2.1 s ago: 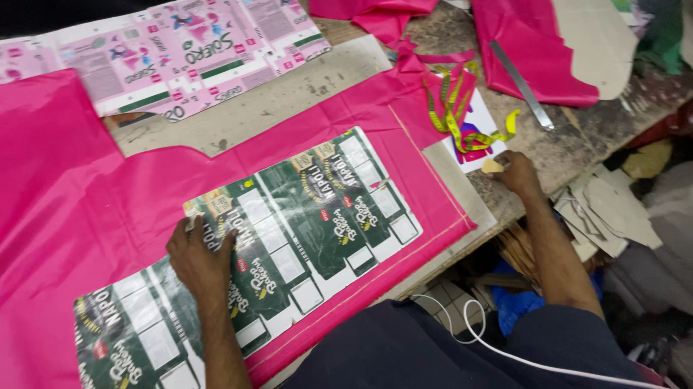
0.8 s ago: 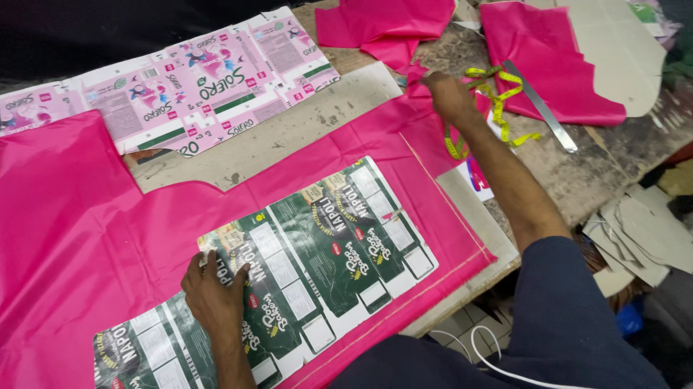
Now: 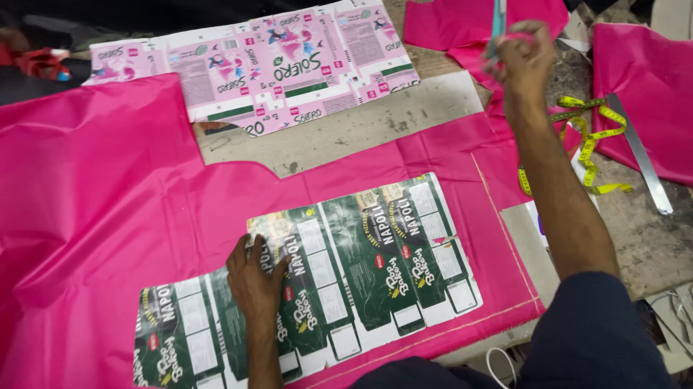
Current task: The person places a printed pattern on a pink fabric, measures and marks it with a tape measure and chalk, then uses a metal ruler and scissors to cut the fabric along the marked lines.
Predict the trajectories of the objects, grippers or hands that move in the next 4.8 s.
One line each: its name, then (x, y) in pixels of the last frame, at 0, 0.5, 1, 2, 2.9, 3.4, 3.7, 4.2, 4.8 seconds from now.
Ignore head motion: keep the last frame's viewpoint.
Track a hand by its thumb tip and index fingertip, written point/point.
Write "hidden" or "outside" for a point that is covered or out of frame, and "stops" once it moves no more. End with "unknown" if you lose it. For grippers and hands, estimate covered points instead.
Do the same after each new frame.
teal utility knife: (498, 27) (364, 243) (336, 206) (278, 203) (325, 194) (413, 170) (440, 163) (490, 151) (483, 167)
left hand: (289, 260)/(257, 238) (294, 245)/(265, 225) (313, 245)/(275, 218) (310, 267)/(243, 217) (303, 271)/(236, 219) (301, 270)/(235, 219) (300, 271)/(235, 218) (302, 270)/(236, 216) (299, 260)/(235, 209)
right hand: (497, 41)/(505, 33) (381, 247)/(379, 224) (327, 203)/(326, 191) (252, 208)/(238, 202) (304, 206)/(290, 200) (393, 182)/(377, 175) (416, 175)/(406, 169) (478, 154)/(465, 149) (472, 156)/(467, 150)

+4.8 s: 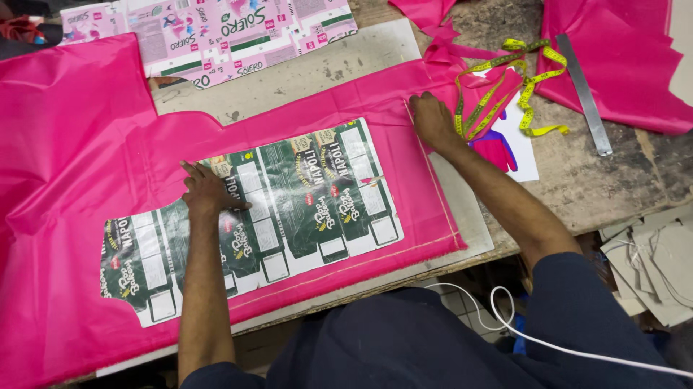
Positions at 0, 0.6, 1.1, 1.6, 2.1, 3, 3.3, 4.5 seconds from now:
teal utility knife: (422, 113) (424, 106) (425, 112) (433, 139) (457, 203) (464, 236) (476, 275) (238, 294)
left hand: (254, 206)/(193, 159) (415, 116)/(428, 102) (414, 121)/(427, 107) (414, 122)/(426, 110) (413, 120)/(427, 107) (429, 191)/(442, 175) (431, 189)/(444, 173) (216, 306)/(211, 280)
right hand: (414, 103)/(409, 98) (413, 109)/(413, 100) (416, 117)/(417, 108) (421, 137)/(427, 135) (445, 202)/(449, 195) (454, 235)/(457, 227) (465, 279)/(470, 267) (246, 296)/(231, 292)

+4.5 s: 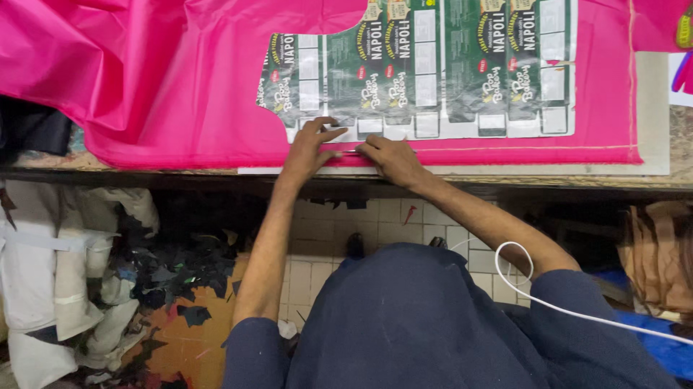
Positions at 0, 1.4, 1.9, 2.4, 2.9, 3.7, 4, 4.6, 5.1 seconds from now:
teal utility knife: (366, 151) (482, 152) (566, 152) (671, 152) (566, 167) (542, 117) (422, 64) (374, 36) (377, 41)
left hand: (340, 157)/(346, 129) (334, 162)/(341, 143) (332, 164)/(338, 144) (337, 159)/(343, 138) (335, 149)/(340, 136) (319, 126)/(324, 98) (333, 105)/(333, 105) (342, 116)/(355, 55) (340, 122)/(354, 58)
right hand: (372, 156)/(360, 147) (480, 158)/(466, 148) (569, 159)/(554, 146) (674, 158)/(661, 140) (569, 177)/(563, 162) (540, 125)/(537, 110) (424, 71)/(414, 60) (375, 39)/(359, 35) (378, 50)/(366, 46)

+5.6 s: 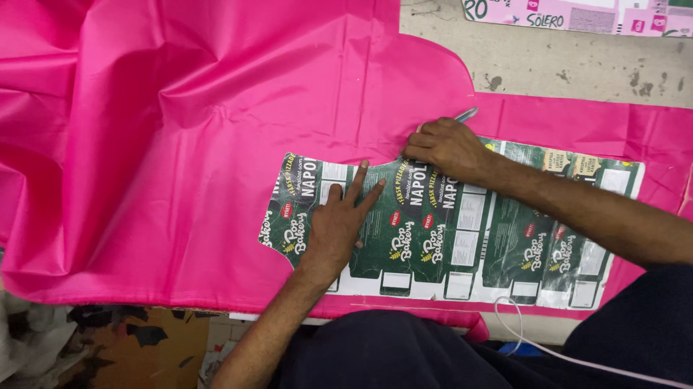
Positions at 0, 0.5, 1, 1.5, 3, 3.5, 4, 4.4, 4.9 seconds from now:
green printed cardboard pattern: (460, 221) (460, 221) (460, 221) (460, 221) (464, 193) (561, 199) outside (627, 164) (575, 193)
teal utility knife: (449, 124) (453, 57) (453, 39) hidden (552, 190) outside outside outside outside
left hand: (353, 243)/(382, 180) (357, 247)/(383, 184) (354, 235)/(384, 173) (353, 221)/(367, 146) (385, 205)/(386, 157) unknown
right hand: (425, 159)/(409, 151) (443, 114)/(424, 111) (437, 97)/(420, 91) (498, 174)/(518, 146) (550, 184)/(567, 173) outside/(692, 226) outside outside outside

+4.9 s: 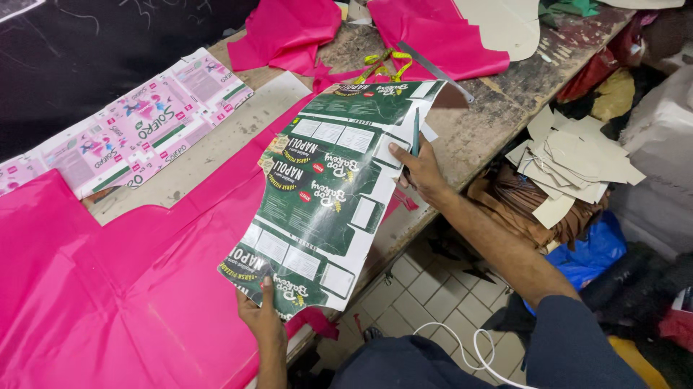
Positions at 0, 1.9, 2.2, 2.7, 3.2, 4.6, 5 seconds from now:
green printed cardboard pattern: (330, 184) (156, 150) (156, 150) (156, 150) (156, 150) hidden hidden
teal utility knife: (416, 135) (466, 101) (463, 97) hidden hidden outside outside
metal ruler: (436, 71) (432, 70) (433, 71) (446, 124) (461, 188) (192, 362) (195, 353)
right hand: (391, 145)/(392, 138) (459, 103)/(470, 88) (459, 106)/(466, 94) (465, 152)/(465, 152) (464, 204)/(467, 202) outside outside

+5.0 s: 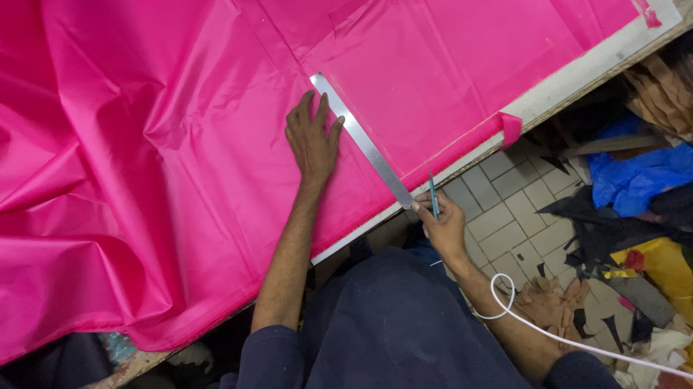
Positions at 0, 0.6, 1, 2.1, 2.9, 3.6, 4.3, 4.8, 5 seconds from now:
teal utility knife: (434, 198) (428, 198) (427, 196) (428, 194) (340, 90) (336, 87) (425, 205) (480, 117) (594, 58)
left hand: (343, 120)/(323, 97) (348, 124)/(327, 99) (348, 123)/(325, 98) (349, 123)/(326, 97) (366, 158)/(323, 94) (367, 160)/(324, 96) (364, 157)/(323, 93) stops
right hand: (414, 205)/(417, 199) (413, 203)/(413, 199) (412, 202)/(412, 199) (413, 200)/(418, 198) (339, 95)/(336, 75) (334, 91)/(332, 75) (424, 216)/(415, 194) (486, 134)/(482, 111) (583, 59)/(595, 44)

